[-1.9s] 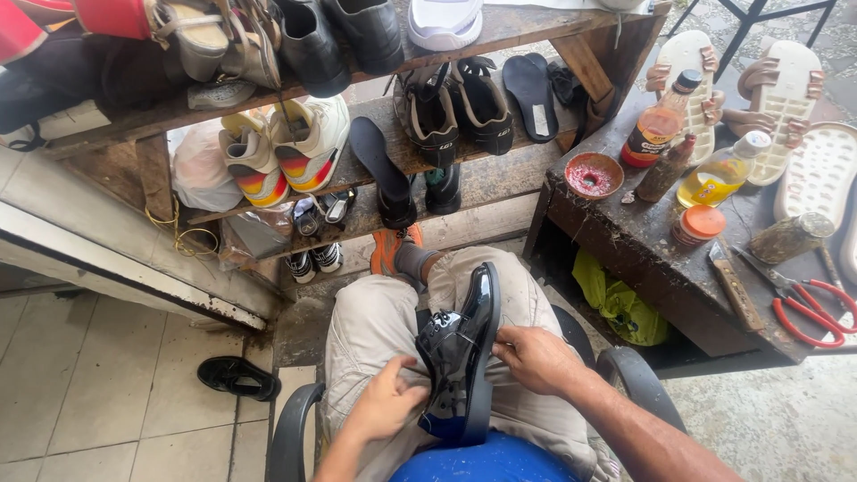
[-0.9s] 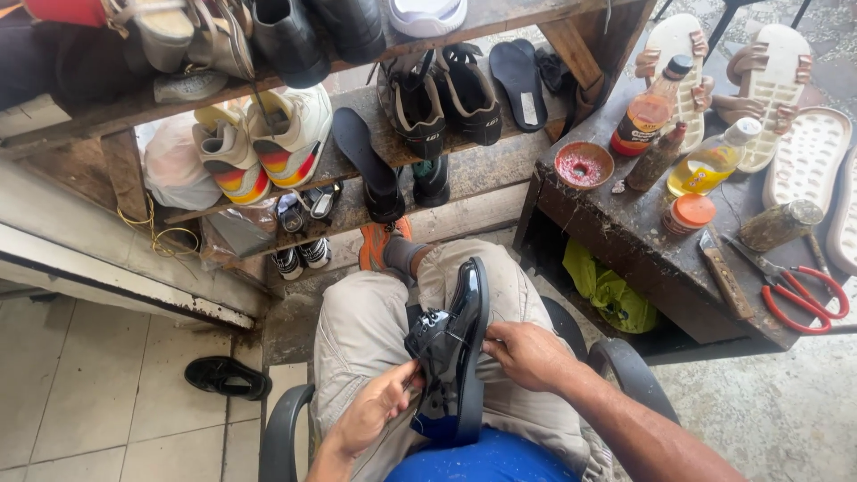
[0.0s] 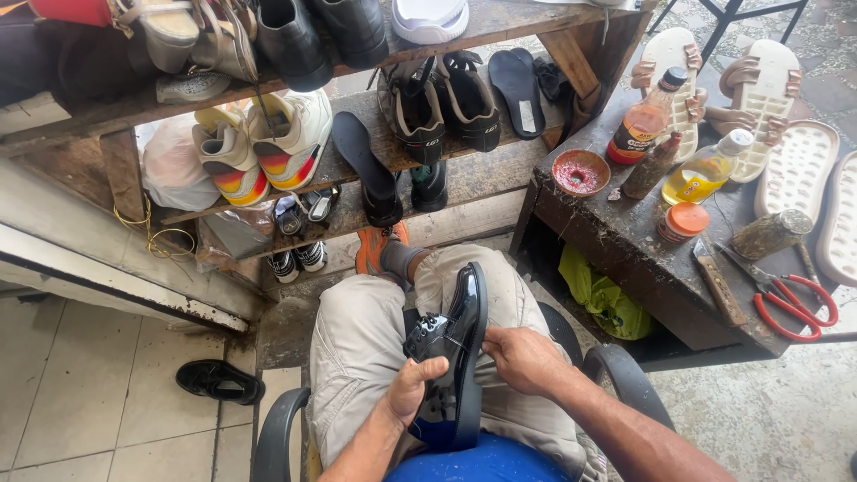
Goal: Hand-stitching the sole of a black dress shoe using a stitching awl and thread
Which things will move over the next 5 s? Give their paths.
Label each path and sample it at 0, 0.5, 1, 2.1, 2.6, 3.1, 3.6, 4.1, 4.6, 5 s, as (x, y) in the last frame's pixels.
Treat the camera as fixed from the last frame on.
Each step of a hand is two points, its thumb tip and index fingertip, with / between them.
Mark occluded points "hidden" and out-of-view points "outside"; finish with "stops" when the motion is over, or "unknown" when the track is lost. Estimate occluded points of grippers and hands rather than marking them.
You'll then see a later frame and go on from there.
glossy black dress shoe: (450, 359) (448, 358) (440, 357) (434, 347) (436, 347) (436, 347) (433, 344) (441, 342) stops
orange-handled stitching awl: hidden (567, 370) hidden (470, 385) (506, 411) stops
left hand: (447, 364)/(463, 359) (448, 373)/(452, 375) (450, 386)/(441, 367) (434, 374)/(420, 350) (431, 381)/(423, 356) (432, 380)/(425, 355) (428, 380)/(411, 363) (468, 339)/(462, 330) (453, 332)/(453, 335) (454, 334)/(458, 335)
right hand: (489, 345)/(488, 353) (484, 345)/(490, 347) (468, 355)/(485, 360) (476, 424)/(471, 378) (501, 324)/(510, 316) (480, 326)/(489, 317) (493, 321)/(504, 309) (482, 318)/(499, 311) (475, 320)/(489, 311) (472, 320)/(486, 309)

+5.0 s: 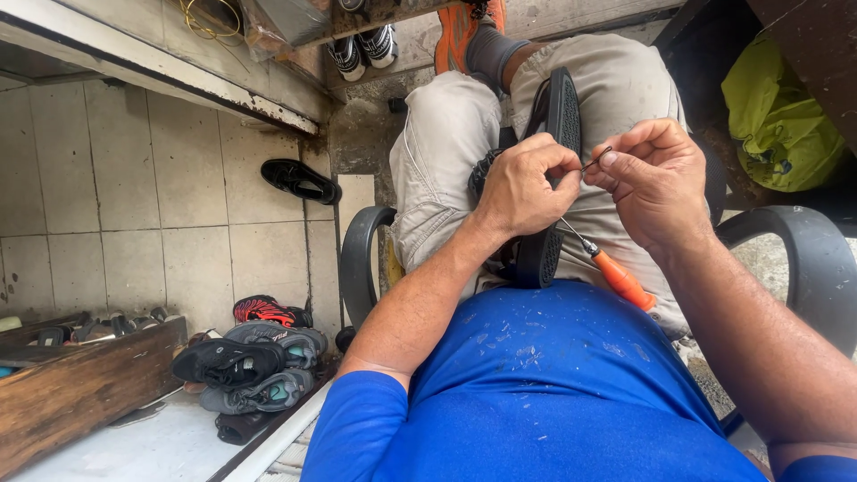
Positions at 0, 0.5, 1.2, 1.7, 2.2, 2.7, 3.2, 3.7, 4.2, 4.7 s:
orange-handled stitching awl: (613, 269) (613, 269) (617, 273) (627, 300) (625, 296) (620, 281) (633, 284) stops
thin dark stitching thread: (589, 163) (580, 153) (588, 173) (583, 199) (531, 186) (610, 181) (600, 166) hidden hidden hidden
left hand: (571, 174)/(576, 176) (574, 166)/(568, 172) (492, 276)/(454, 196) (186, 170)/(201, 180) outside (474, 220)/(455, 225) (579, 230)/(538, 213) (548, 211)/(521, 216) (557, 205)/(521, 211) (545, 204)/(510, 214)
right hand: (602, 158)/(628, 145) (586, 157)/(615, 135) (587, 236)/(596, 209) (581, 249)/(599, 212) (590, 252)/(604, 217) (607, 239)/(615, 229) (597, 218)/(625, 158) (566, 276)/(595, 265) (634, 318)/(697, 313) (578, 180)/(573, 147)

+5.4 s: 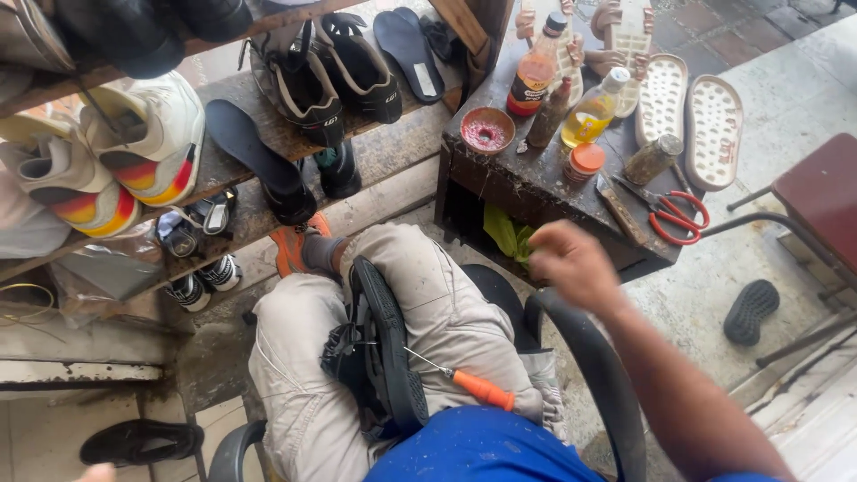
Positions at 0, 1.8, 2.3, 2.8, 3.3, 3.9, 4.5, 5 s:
glossy black dress shoe: (378, 351) (388, 343) (401, 328) (398, 322) (398, 320) (396, 321) (391, 319) (385, 317)
orange-handled stitching awl: (471, 383) hidden hidden (476, 373) (463, 368) (460, 356) (435, 341) (418, 337)
thin dark stitching thread: (368, 344) hidden hidden (283, 392) stops
left hand: (168, 434)/(148, 421) (280, 421)/(260, 409) (383, 340)/(351, 303) (373, 343)/(359, 314) (371, 343)/(360, 317) (372, 345)/(359, 318) (383, 349)/(361, 308) (382, 348)/(363, 312)
right hand: (540, 252)/(530, 239) (392, 355)/(405, 314) (430, 336)/(420, 311) (490, 397)/(484, 370) (479, 381)/(462, 358) (472, 368)/(457, 347) (470, 350)/(449, 339) (452, 347)/(435, 338)

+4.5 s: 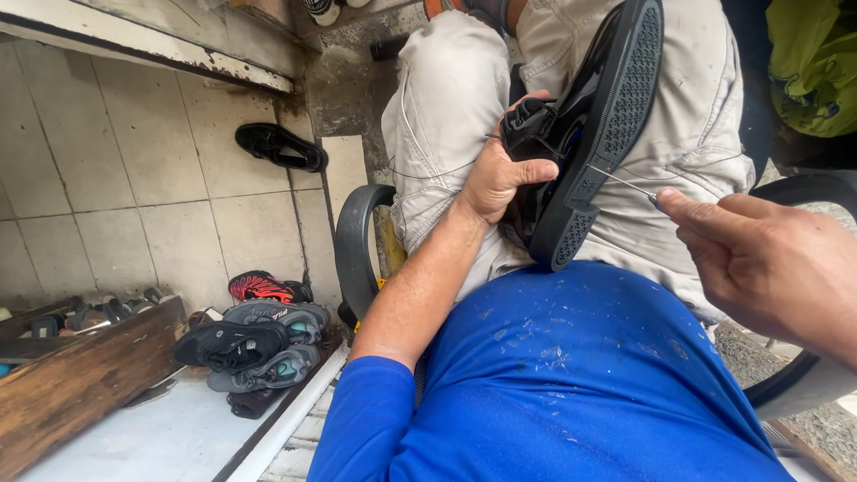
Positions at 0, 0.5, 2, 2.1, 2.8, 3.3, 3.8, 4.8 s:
glossy black dress shoe: (589, 134) (581, 127) (565, 146) (563, 146) (560, 149) (564, 143) (567, 156) (591, 167)
orange-handled stitching awl: (656, 199) (640, 187) (623, 167) (614, 163) (614, 165) (614, 164) (694, 218) hidden
left hand: (558, 170)/(546, 97) (556, 167)/(546, 105) (555, 147)/(539, 91) (555, 146)/(539, 91) (552, 145)/(540, 90) (554, 146)/(542, 90) (517, 155)/(519, 92) (576, 192)/(554, 83)
right hand: (692, 226)/(662, 194) (669, 213)/(646, 186) (637, 180)/(616, 158) (640, 180)/(612, 154) (626, 177)/(607, 153) (625, 169)/(601, 152) (655, 146)/(673, 84) (641, 159)/(646, 181)

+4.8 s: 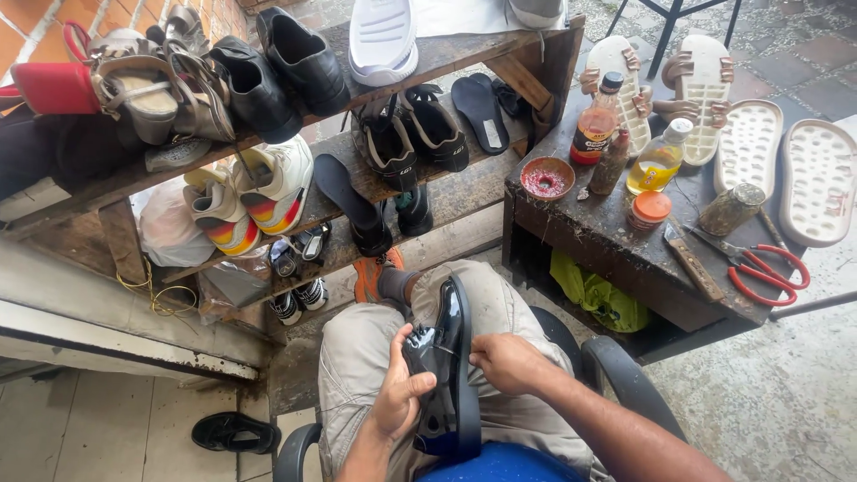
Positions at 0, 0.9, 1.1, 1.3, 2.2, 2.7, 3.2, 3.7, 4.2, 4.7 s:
thin dark stitching thread: hidden hidden (376, 386) (371, 384) (423, 351) (438, 354) (436, 357) (437, 357) (443, 362) hidden
left hand: (434, 381)/(413, 326) (322, 426)/(326, 427) (273, 426)/(282, 417) (288, 412)/(297, 403) (322, 410)/(330, 405) (422, 403)/(441, 390) (445, 392)/(453, 372) (437, 394)/(445, 377) (426, 397)/(441, 387) (437, 403)/(416, 379)
right hand: (473, 356)/(482, 370) (473, 362)/(486, 376) (471, 362)/(482, 377) (472, 363)/(486, 378) (470, 364)/(487, 377) (470, 364)/(485, 377) (472, 365)/(483, 379) (466, 380)/(478, 379) (457, 380)/(479, 383) (452, 375)/(490, 379)

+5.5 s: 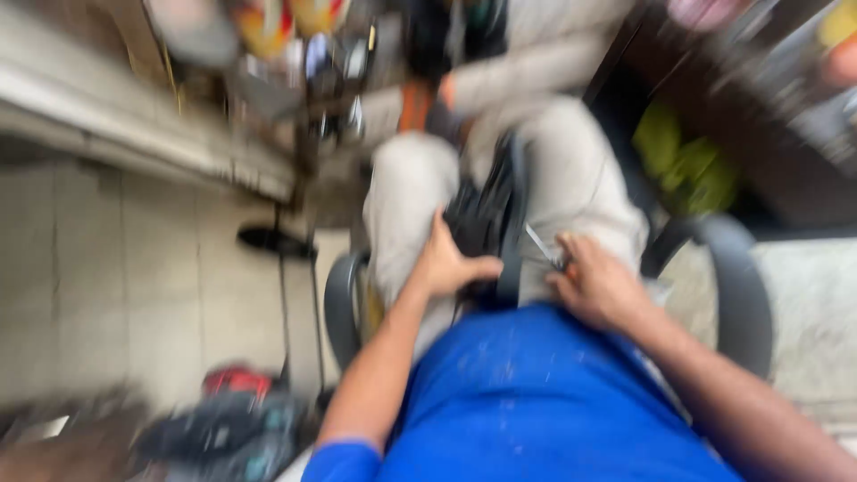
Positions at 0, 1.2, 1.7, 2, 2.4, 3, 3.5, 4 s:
glossy black dress shoe: (493, 221) (489, 216) (496, 204) stops
orange-handled stitching awl: (557, 260) (581, 297) stops
thin dark stitching thread: hidden (523, 234) (540, 213) (537, 205) (522, 213) (527, 218) (539, 227) (511, 221)
left hand: (508, 270)/(440, 205) (496, 270)/(438, 207) (504, 238)/(489, 201) (529, 210)/(528, 211) (518, 201)/(517, 209) (522, 214)/(507, 206) (523, 243)/(496, 220) (458, 239)/(442, 218)
right hand: (559, 280)/(565, 240) (537, 245)/(537, 235) (561, 207)/(566, 198) (544, 207)/(556, 189) (523, 213)/(540, 186) (542, 215)/(549, 195) (587, 303)/(610, 294) (550, 332)/(568, 320)

